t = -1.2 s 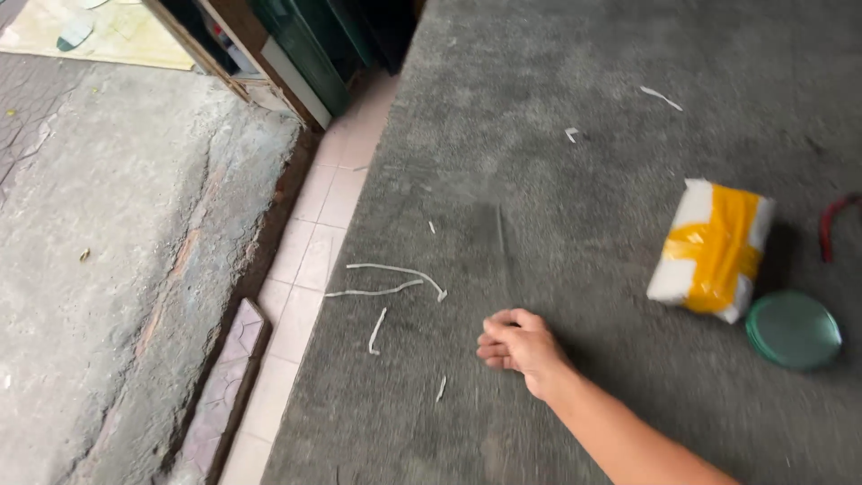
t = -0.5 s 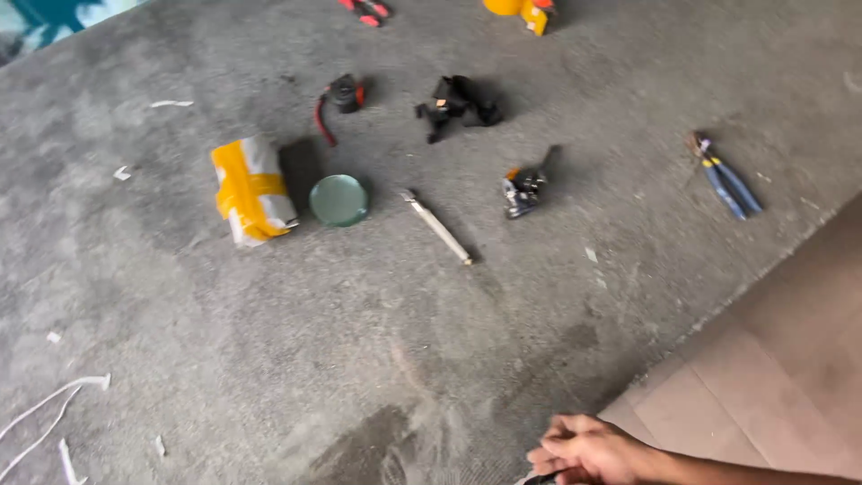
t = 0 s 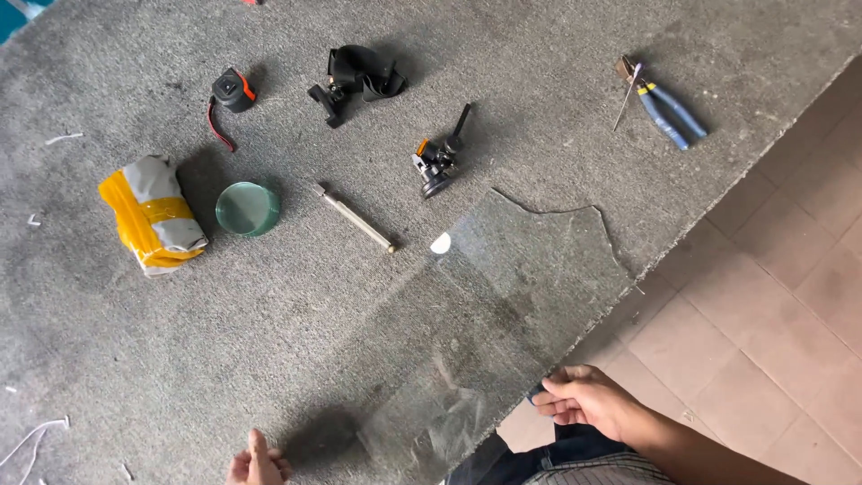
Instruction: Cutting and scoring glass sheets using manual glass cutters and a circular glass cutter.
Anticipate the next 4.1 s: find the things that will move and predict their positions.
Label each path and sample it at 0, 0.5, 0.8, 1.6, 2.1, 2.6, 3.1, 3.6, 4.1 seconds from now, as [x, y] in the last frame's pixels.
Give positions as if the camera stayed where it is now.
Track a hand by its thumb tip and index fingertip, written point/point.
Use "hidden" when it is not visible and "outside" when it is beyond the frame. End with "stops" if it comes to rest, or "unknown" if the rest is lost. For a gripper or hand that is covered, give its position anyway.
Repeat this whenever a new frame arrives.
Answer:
clear glass sheet with a jagged end: [451, 344] [438, 336] [429, 356] stops
black circular glass cutter with orange cap: [439, 159] [439, 159] [439, 159] [479, 152] [660, 307] [600, 242] [586, 223] [582, 219] [585, 214]
left hand: [251, 431]/[261, 454] [359, 427]/[314, 437] [448, 408]/[402, 394] [598, 426]/[582, 426] [672, 335]/[629, 297] [597, 270]/[566, 236] [595, 243]/[549, 220] [594, 236]/[544, 217] [589, 230]/[539, 219]
right hand: [543, 383]/[548, 385] [533, 382]/[540, 399] [537, 264]/[535, 281] [511, 151]/[542, 152] [692, 308]/[684, 301] [633, 235]/[627, 237] [629, 185]/[624, 184] [618, 174]/[608, 169] [618, 173]/[616, 175]

